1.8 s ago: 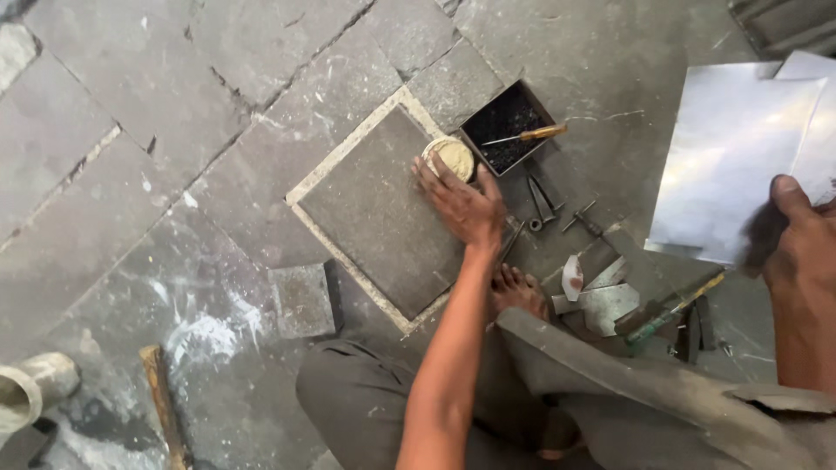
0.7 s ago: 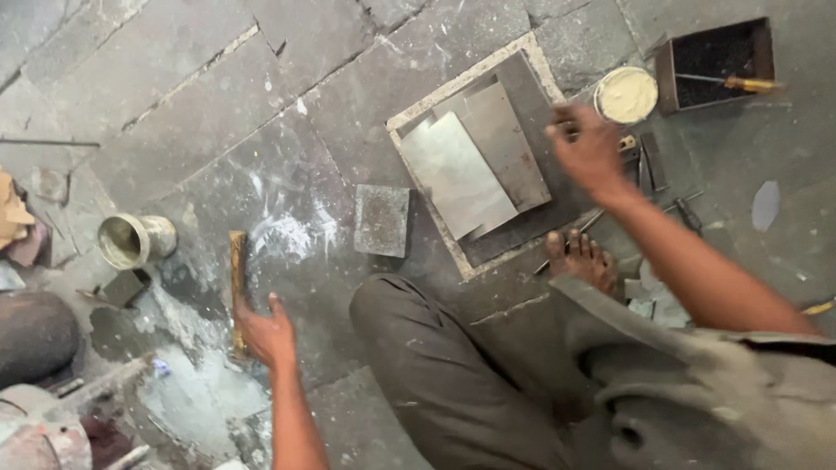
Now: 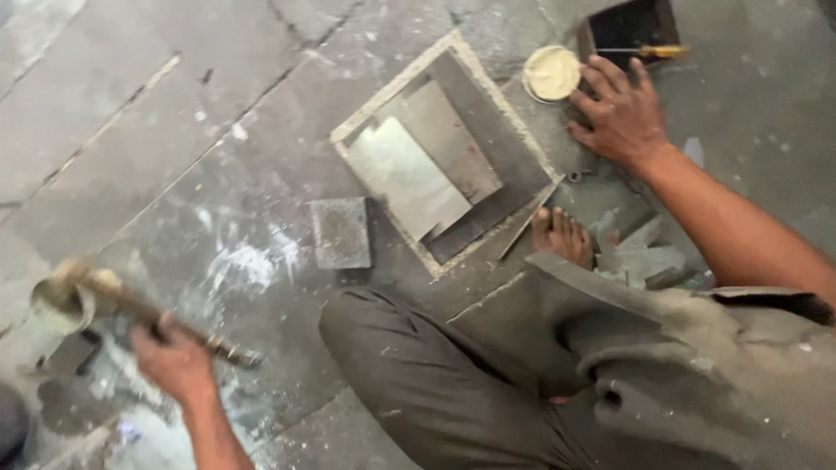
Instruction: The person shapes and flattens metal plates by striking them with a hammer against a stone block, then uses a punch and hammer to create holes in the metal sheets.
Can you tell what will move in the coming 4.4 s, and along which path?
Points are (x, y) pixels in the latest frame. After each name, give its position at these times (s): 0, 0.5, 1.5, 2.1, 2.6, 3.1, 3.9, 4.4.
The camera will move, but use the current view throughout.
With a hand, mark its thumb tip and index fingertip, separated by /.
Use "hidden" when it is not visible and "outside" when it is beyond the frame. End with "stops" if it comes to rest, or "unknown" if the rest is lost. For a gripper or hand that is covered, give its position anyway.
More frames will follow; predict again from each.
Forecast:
wooden-handled hammer: (150, 313) (424, 167) (540, 193) (509, 142) (464, 124) (445, 133) (496, 130) (485, 138)
flat shiny metal sheet: (406, 178) (406, 178) (412, 175) (440, 165) stops
left hand: (172, 314)/(162, 316) (426, 207)/(405, 187) (431, 142)/(375, 140) (473, 156)/(405, 136) stops
right hand: (574, 128)/(579, 95) (571, 123)/(579, 86) (592, 236)/(596, 211) (529, 178)/(531, 128) (504, 166)/(488, 123) (484, 161)/(462, 122) (530, 171)/(522, 129) (521, 174)/(509, 132)

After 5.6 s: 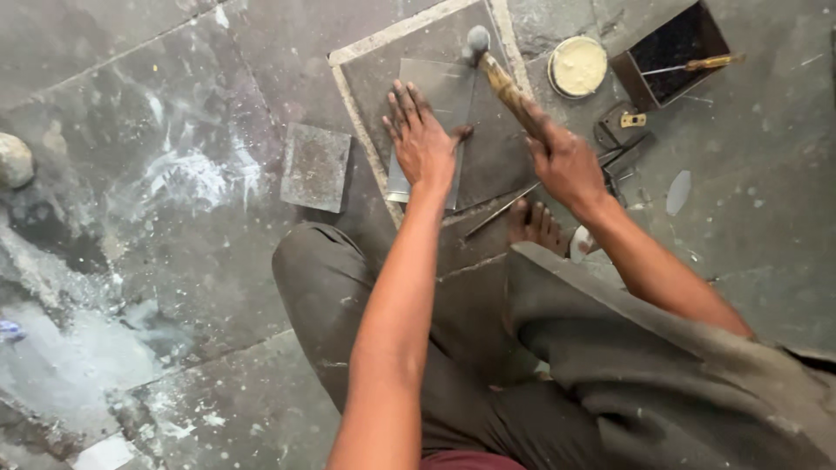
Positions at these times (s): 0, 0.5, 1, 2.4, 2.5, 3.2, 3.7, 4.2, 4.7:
wooden-handled hammer: (509, 94) (505, 105) (549, 149) (502, 140) (495, 134) (488, 160) (528, 115) (524, 113) (534, 138)
flat shiny metal sheet: (434, 131) (428, 128) (417, 74) (409, 76) (409, 74) (413, 76) (411, 74) (438, 100) (427, 79)
left hand: (472, 126)/(406, 83) (467, 125)/(400, 81) (376, 64)/(365, 67) (438, 103)/(439, 57) (438, 103)/(439, 56) (443, 105)/(443, 58) (443, 106)/(444, 58) (466, 137)/(442, 73) (459, 118)/(437, 52)
right hand: (530, 139)/(531, 95) (531, 154)/(529, 110) (558, 197)/(574, 162) (521, 175)/(511, 137) (520, 173)/(509, 135) (519, 193)/(502, 158) (539, 151)/(540, 114) (541, 151)/(538, 111) (547, 174)/(547, 137)

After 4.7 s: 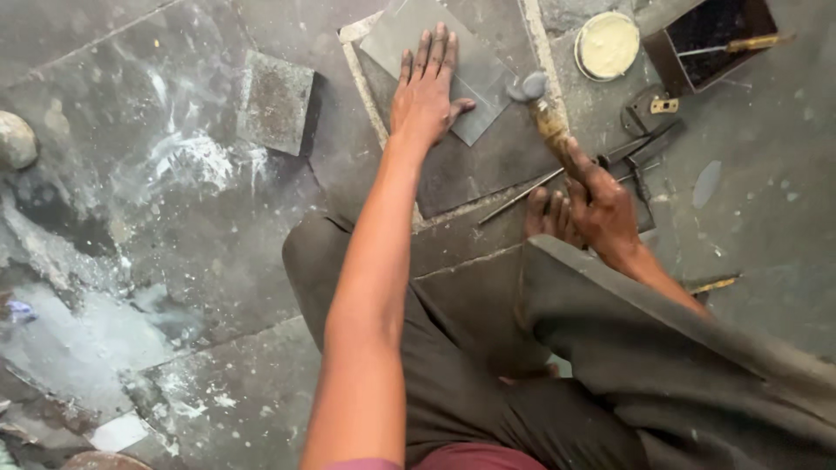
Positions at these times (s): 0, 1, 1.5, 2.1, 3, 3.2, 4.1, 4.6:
wooden-handled hammer: (555, 133) (514, 170) (527, 210) (527, 210) (527, 210) (527, 210) (593, 209) (795, 82)
flat shiny metal sheet: (439, 65) (439, 48) (469, 26) (469, 26) (485, 65) (479, 68) (467, 59) (467, 59)
thin steel punch: (519, 198) (519, 198) (519, 198) (519, 198) (519, 198) (519, 198) (521, 187) (476, 158)
left hand: (473, 109)/(451, 36) (466, 75)/(452, 8) (467, 96)/(463, 79) (462, 128)/(458, 104) (440, 104)/(446, 109) (435, 108)/(443, 113) (513, 167)/(502, 163) (489, 175)/(482, 163)
right hand: (569, 174)/(572, 134) (541, 206)/(543, 170) (592, 152)/(596, 132) (542, 81)/(553, 58) (533, 81)/(534, 69) (526, 89)/(528, 77) (599, 248)/(623, 230) (697, 110)/(704, 94)

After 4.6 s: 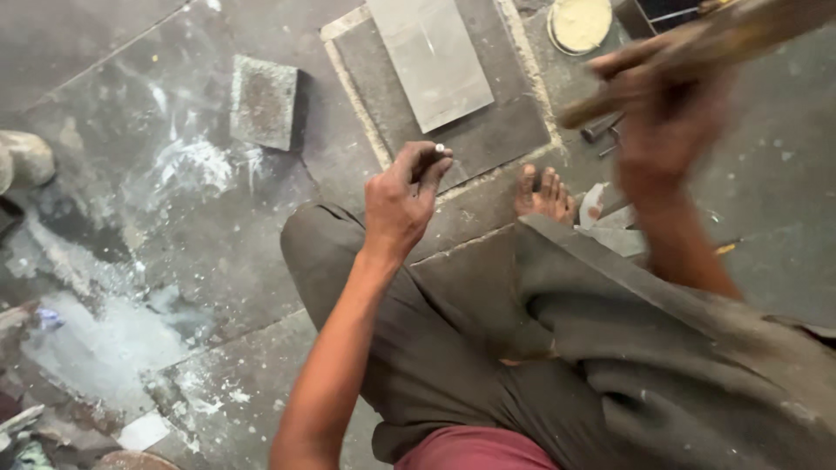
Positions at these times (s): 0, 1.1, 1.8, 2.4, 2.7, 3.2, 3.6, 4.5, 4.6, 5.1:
wooden-handled hammer: (705, 55) hidden (699, 69) (485, 201) (485, 201) (485, 201) (498, 201) (588, 225) (638, 65) (449, 124)
flat shiny metal sheet: (430, 55) (430, 55) (430, 55) (430, 55) (429, 66) (430, 68) (392, 45) stops
thin steel punch: (438, 153) (406, 94) (422, 107) (376, 98) (354, 79) (363, 78) (409, 94) (416, 99) stops
left hand: (449, 168)/(441, 157) (419, 114)/(414, 99) (421, 119)/(418, 104) (399, 105)/(397, 102) (383, 89)/(386, 90) (392, 93)/(396, 89) (420, 107)/(414, 93) (419, 115)/(423, 100) (420, 117)/(425, 101) (420, 110)/(415, 95)
right hand: (621, 90)/(626, 74) (561, 159)/(584, 144) (525, 170)/(545, 150) (521, 181)/(534, 165) (490, 86)/(492, 81) (494, 86)/(498, 78) (542, 222)/(542, 188) (537, 152)/(567, 132) (529, 136)/(558, 115) (505, 155)/(505, 93)

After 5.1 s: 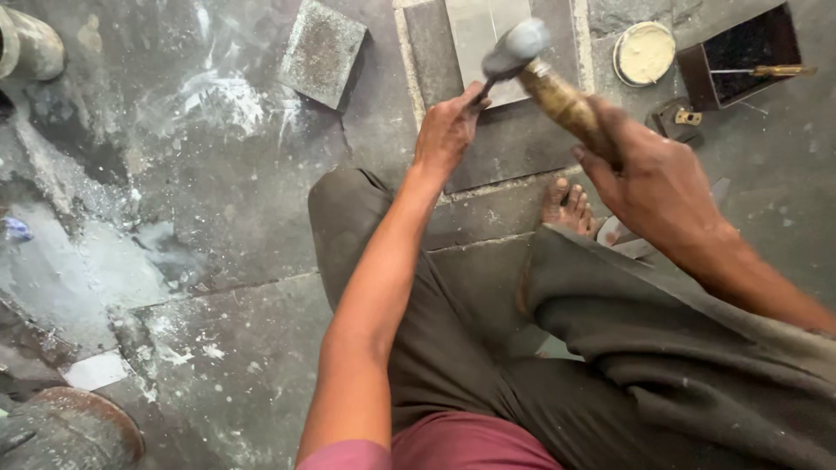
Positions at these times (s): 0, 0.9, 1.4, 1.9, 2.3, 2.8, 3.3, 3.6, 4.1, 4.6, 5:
wooden-handled hammer: (564, 104) (542, 168) (535, 187) (535, 187) (535, 187) (535, 187) (535, 187) (535, 187) (573, 140) (595, 52) (544, 120)
flat shiny metal sheet: (486, 37) (486, 37) (486, 37) outside (483, 16) (483, 16) (486, 14) (473, 17) stops
thin steel punch: (482, 94) (479, 66) (479, 66) (479, 66) (448, 94) (409, 66) (392, 51) (459, 86) (461, 88) (467, 76) (473, 104)
left hand: (483, 100)/(481, 84) (582, 201)/(604, 153) outside (461, 29)/outside (464, 99)/(458, 93) (432, 70)/(437, 80) (411, 50)/(413, 52) (474, 90)/(472, 84) (473, 95)/(470, 86) (466, 95)/(469, 82) (462, 108)/(477, 83)
right hand: (582, 152)/(599, 94) (551, 217)/(561, 194) (552, 82)/(556, 76) (532, 45)/(537, 44) (532, 160)/(549, 156) (560, 58)/(558, 57) (494, 87)/(495, 89) (502, 95)/(512, 97) (584, 193)/(605, 181) (625, 121)/(643, 112) (575, 164)/(599, 147)

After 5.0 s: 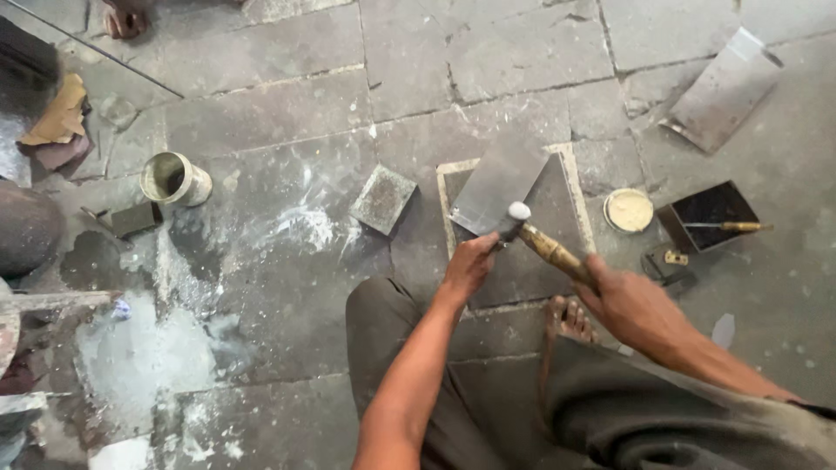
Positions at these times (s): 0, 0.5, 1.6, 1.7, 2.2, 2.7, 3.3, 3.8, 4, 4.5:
wooden-handled hammer: (554, 252) (548, 319) (548, 319) (548, 319) (713, 224) (573, 224) (551, 298) (553, 316) stops
flat shiny metal sheet: (500, 183) (525, 177) (486, 193) (483, 192) (483, 192) (483, 192) (483, 192) (504, 176) (498, 177) (493, 179)
thin steel punch: (499, 240) hidden (478, 223) (475, 222) (488, 223) (486, 230) (491, 225) (492, 220) (486, 213) (482, 214)
left hand: (490, 243)/(502, 226) (495, 255)/(512, 246) (488, 234)/(486, 232) (487, 234)/(485, 231) (496, 235)/(493, 227) (495, 237)/(494, 226) (497, 232)/(494, 225) (494, 227)/(497, 224) (491, 221)/(490, 221) (492, 228)/(488, 225)
right hand: (582, 285)/(602, 275) (627, 231)/(636, 219) (522, 239)/(526, 244) (540, 274)/(555, 273) (676, 273)/(681, 276) (613, 264)/(636, 253) (569, 319)/(582, 313) (543, 219)/(543, 214) (537, 223)/(536, 218) (549, 299)/(566, 288)

